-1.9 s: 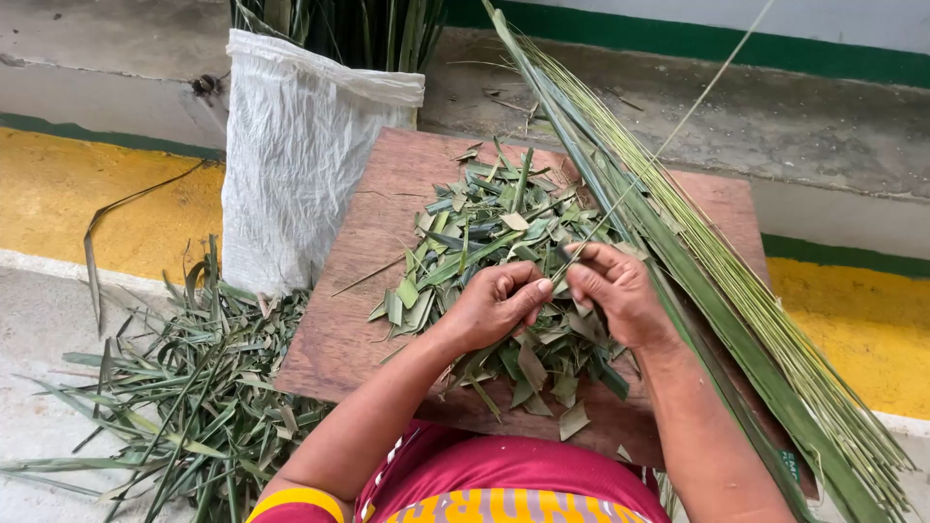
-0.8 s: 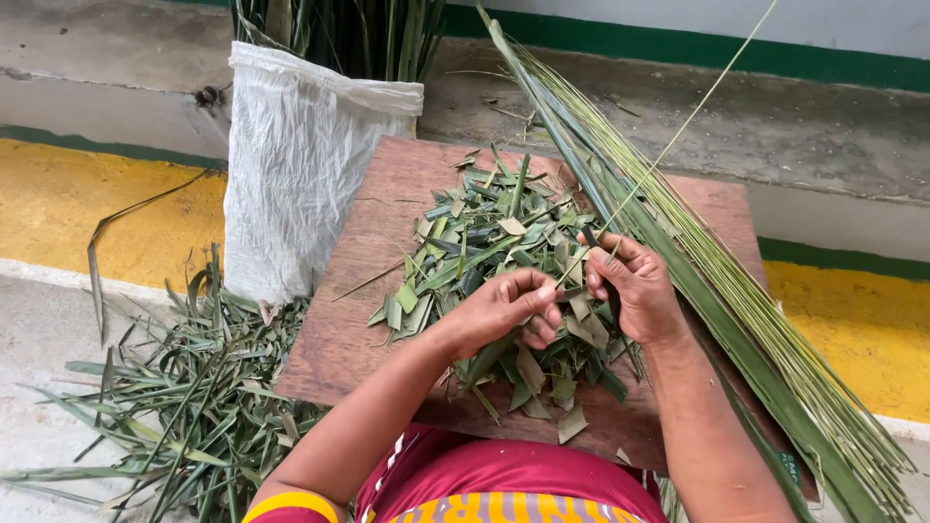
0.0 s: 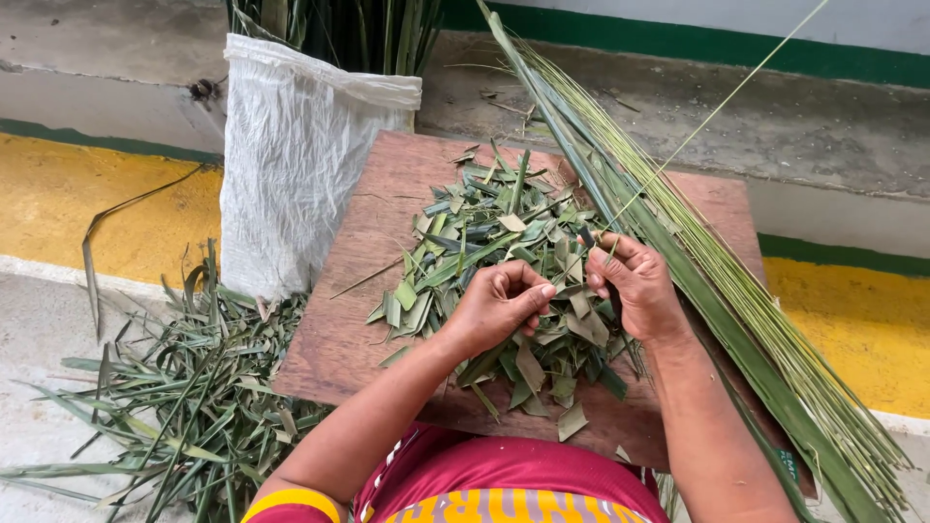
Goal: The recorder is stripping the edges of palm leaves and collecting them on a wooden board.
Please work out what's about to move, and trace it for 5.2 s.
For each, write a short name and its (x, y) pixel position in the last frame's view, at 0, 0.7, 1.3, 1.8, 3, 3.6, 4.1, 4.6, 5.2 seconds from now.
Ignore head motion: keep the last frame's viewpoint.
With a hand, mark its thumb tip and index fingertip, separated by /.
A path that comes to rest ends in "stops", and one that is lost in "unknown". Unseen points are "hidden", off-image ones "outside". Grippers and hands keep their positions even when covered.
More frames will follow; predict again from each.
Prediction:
small dark knife: (602, 269) (565, 273) (591, 268) (657, 260) (607, 262) (573, 262) (584, 257) (565, 276) (575, 274)
thin palm midrib with leaf remnant: (663, 167) (653, 160) (669, 171) (708, 176) (659, 162) (615, 143) (650, 168) (652, 163) (671, 180)
left hand: (550, 289)/(548, 296) (543, 284)/(538, 292) (548, 289)/(544, 297) (552, 299)/(544, 298) (547, 281)/(548, 288) (535, 275)/(537, 269) (550, 294)/(553, 283) stops
right hand: (596, 252)/(584, 243) (559, 279)/(544, 260) (588, 268)/(572, 249) (662, 219)/(655, 211) (579, 262)/(566, 253) (568, 268)/(564, 235) (580, 262)/(571, 242) (567, 280)/(553, 265) (577, 281)/(565, 260)

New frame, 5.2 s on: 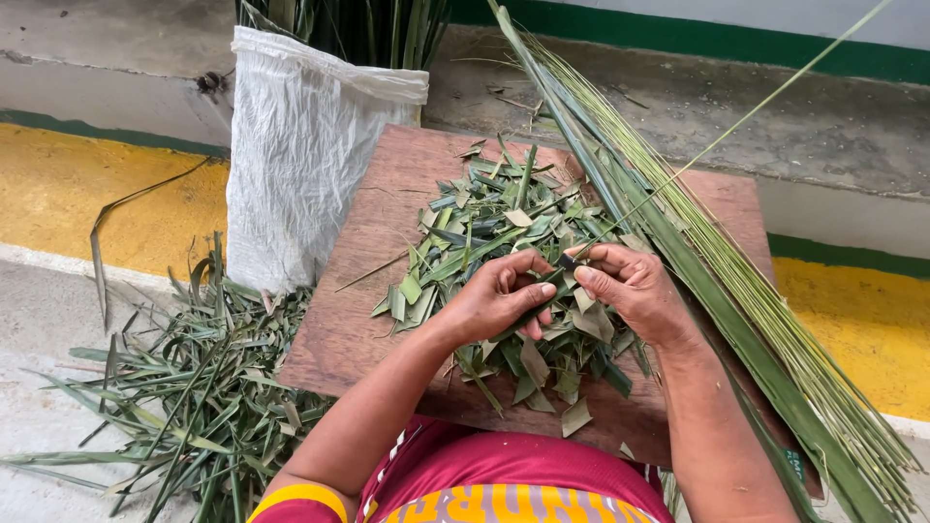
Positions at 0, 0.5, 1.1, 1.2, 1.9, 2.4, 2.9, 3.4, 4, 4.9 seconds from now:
small dark knife: (578, 269) (653, 251) (551, 262) (566, 260) (608, 286) (626, 265) (596, 277) (641, 278) (635, 288) (570, 258)
thin palm midrib with leaf remnant: (677, 174) (693, 170) (652, 165) (660, 168) (628, 149) (669, 171) (554, 307) (402, 253) (430, 313) (489, 317)
left hand: (553, 289)/(557, 284) (552, 290)/(552, 286) (538, 282)/(537, 268) (540, 284)/(538, 274) (546, 281)/(540, 280) (559, 302)/(549, 301) (519, 249)/(510, 245) (553, 330)/(548, 303) (500, 277)/(511, 290) (540, 250)/(545, 266)
right hand: (580, 275)/(569, 254) (651, 222)/(643, 207) (555, 274)/(539, 258) (566, 267)/(550, 252) (594, 255)/(581, 222) (621, 235)/(606, 227) (560, 282)/(549, 250) (616, 247)/(616, 248) (656, 215)/(621, 206) (573, 267)/(557, 251)

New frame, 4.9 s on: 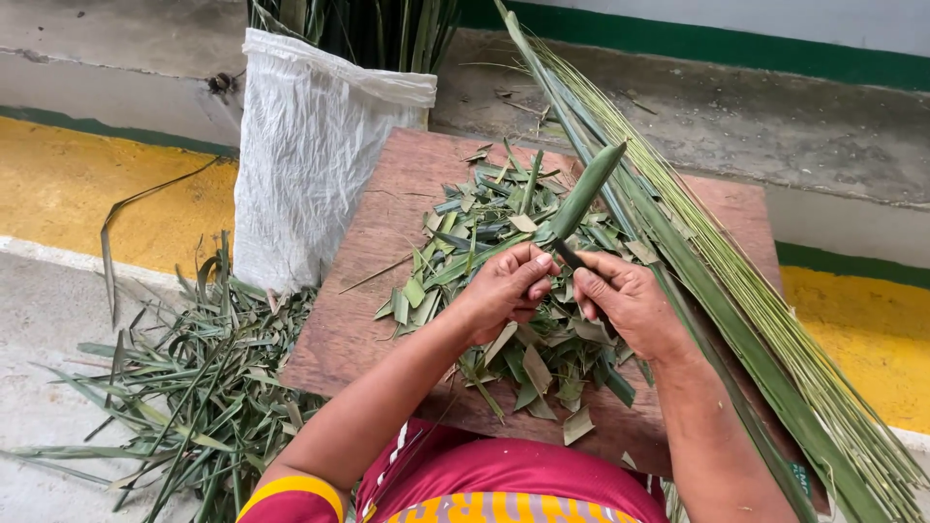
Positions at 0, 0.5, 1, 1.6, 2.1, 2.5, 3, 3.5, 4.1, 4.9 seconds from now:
small dark knife: (577, 266) (574, 266) (629, 269) (622, 250) (570, 265) (637, 258) (636, 249) (570, 286) (634, 272) (552, 304)
thin palm midrib with leaf remnant: (494, 323) (493, 337) (493, 359) (479, 364) (497, 363) (502, 369) (487, 384) (470, 359) (479, 369) (472, 382)
left hand: (547, 257)/(552, 273) (561, 279)/(558, 293) (540, 323)/(535, 334) (527, 304)/(531, 322) (555, 260)/(555, 274) (560, 298)/(559, 317) (535, 332)/(532, 351) (529, 300)/(530, 311) (532, 324)/(528, 334) (522, 303)/(524, 321)
right hand: (580, 275)/(563, 258) (584, 277)/(567, 265) (616, 257)/(628, 213) (623, 249)/(613, 223) (573, 273)/(585, 227) (628, 250)/(618, 219) (637, 247)/(627, 213) (573, 296)/(558, 246) (629, 250)/(606, 226) (551, 308)/(528, 267)

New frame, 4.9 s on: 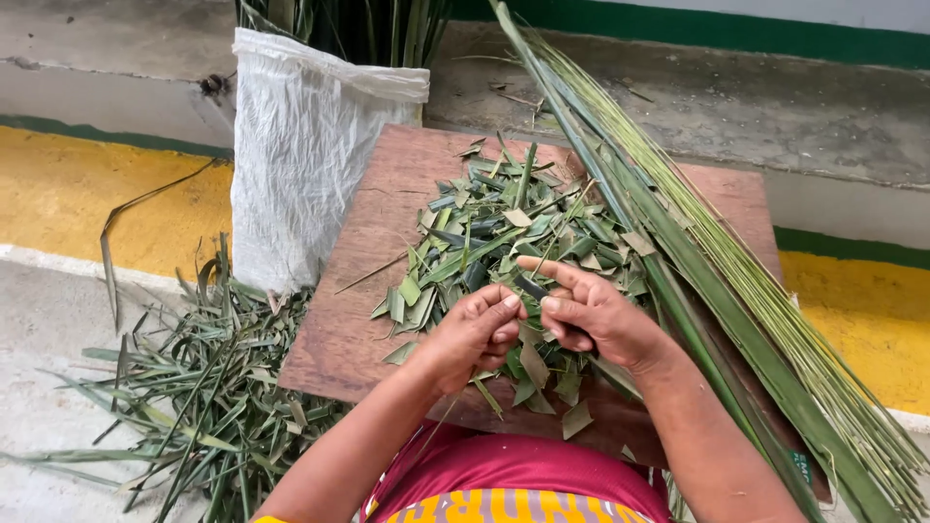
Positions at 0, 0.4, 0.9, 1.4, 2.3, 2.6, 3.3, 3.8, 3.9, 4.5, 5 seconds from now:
small dark knife: (545, 298) (555, 274) (596, 261) (599, 243) (604, 243) (517, 305) (583, 276) (546, 269) (578, 252) (535, 334) (637, 214)
thin palm midrib with leaf remnant: (468, 378) (470, 379) (481, 376) (467, 388) (445, 374) (461, 380) (445, 379) (454, 379) (461, 383) (482, 309) (638, 262)
left hand: (515, 298)/(518, 315) (524, 309)/(525, 327) (525, 327)/(523, 347) (509, 333)/(507, 354) (474, 312)/(478, 330) (499, 302)/(506, 318) (488, 321)/(479, 328) (500, 330)/(491, 339) (500, 345)/(490, 353) (461, 325)/(461, 314) outside/(657, 489)
right hand: (544, 303)/(521, 262) (559, 283)/(539, 271) (594, 257)/(572, 247) (597, 243)/(585, 218) (591, 249)/(593, 200) (523, 307)/(510, 268) (576, 270)/(594, 204) (550, 279)/(598, 207) (581, 261)/(625, 191) (511, 330)/(508, 300) (618, 204)/(624, 203)

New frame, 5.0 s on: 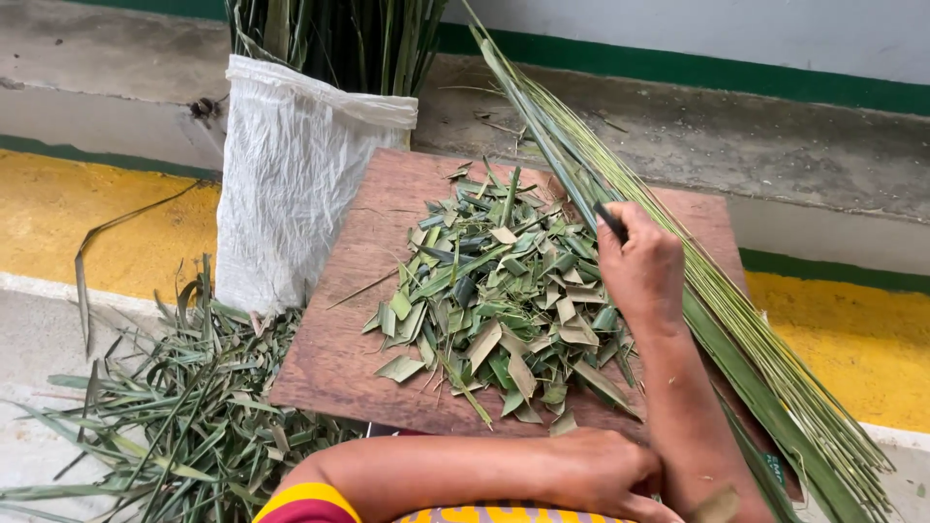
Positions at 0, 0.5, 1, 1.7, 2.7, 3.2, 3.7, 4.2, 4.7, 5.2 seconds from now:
small dark knife: (616, 225) (746, 223) (799, 333) (716, 349) (697, 350) (710, 316) (752, 298) (667, 217) (545, 166) (620, 183)
thin palm midrib with leaf remnant: (618, 269) (744, 234) hidden hidden hidden hidden hidden hidden hidden hidden
broad green palm leaf: (705, 331) (705, 331) (705, 331) (705, 331) (705, 331) (679, 298) (697, 263) (590, 184) (441, 155) (437, 284)
narrow folded palm leaf: (589, 214) (589, 214) (589, 214) (629, 269) (639, 271) (579, 257) stops
left hand: outside/(642, 487) (559, 322)/(564, 343) (480, 284)/(448, 285) (480, 351)/(469, 336) (470, 352)/(463, 340) (474, 356)/(468, 344) (473, 355)/(466, 342) (547, 306)/(530, 257) (432, 222)/(434, 190) (295, 421)/(304, 399)
right hand: (598, 216)/(604, 215) (732, 221)/(743, 221) (798, 338)/(806, 333) (706, 355)/(718, 344) (696, 353)/(703, 345) (699, 324)/(714, 309) (756, 304)/(765, 300) (635, 211)/(648, 211) (513, 154)/(503, 156) (601, 141)/(586, 154)

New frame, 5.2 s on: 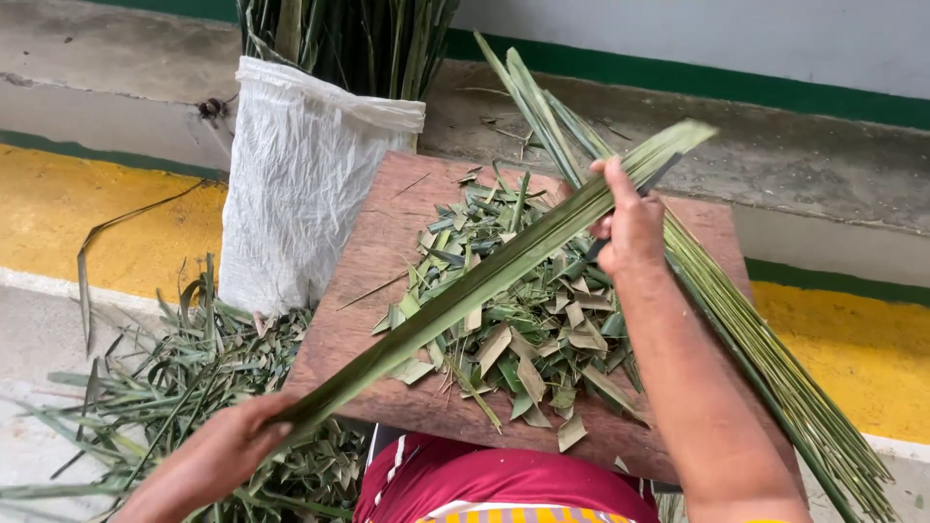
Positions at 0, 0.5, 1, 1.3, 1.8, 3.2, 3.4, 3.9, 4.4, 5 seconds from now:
small dark knife: (634, 200) (511, 298) (590, 248) (572, 280) (555, 274) (655, 273) (656, 289) (550, 270) (536, 270) (597, 268)
broad green palm leaf: (458, 301) (457, 342) (462, 333) (466, 355) (471, 361) (444, 353) (435, 332) (449, 376) (460, 395) (462, 377)
left hand: (302, 432)/(311, 410) (524, 165)/(542, 180) (529, 246)/(530, 243) (538, 256)/(543, 269) (535, 262)/(544, 274) (500, 257)/(494, 277) (474, 224)/(482, 240) (519, 259)/(516, 261) (510, 282)/(517, 260) (529, 275)/(532, 270)
right hand: (615, 159)/(599, 170) (466, 306)/(453, 312) (605, 234)/(574, 212) (565, 265)/(544, 249) (559, 286)/(543, 257) (671, 222)/(650, 241) (699, 220)/(672, 245) (541, 276)/(546, 238) (534, 276)/(522, 258) (568, 264)/(588, 222)

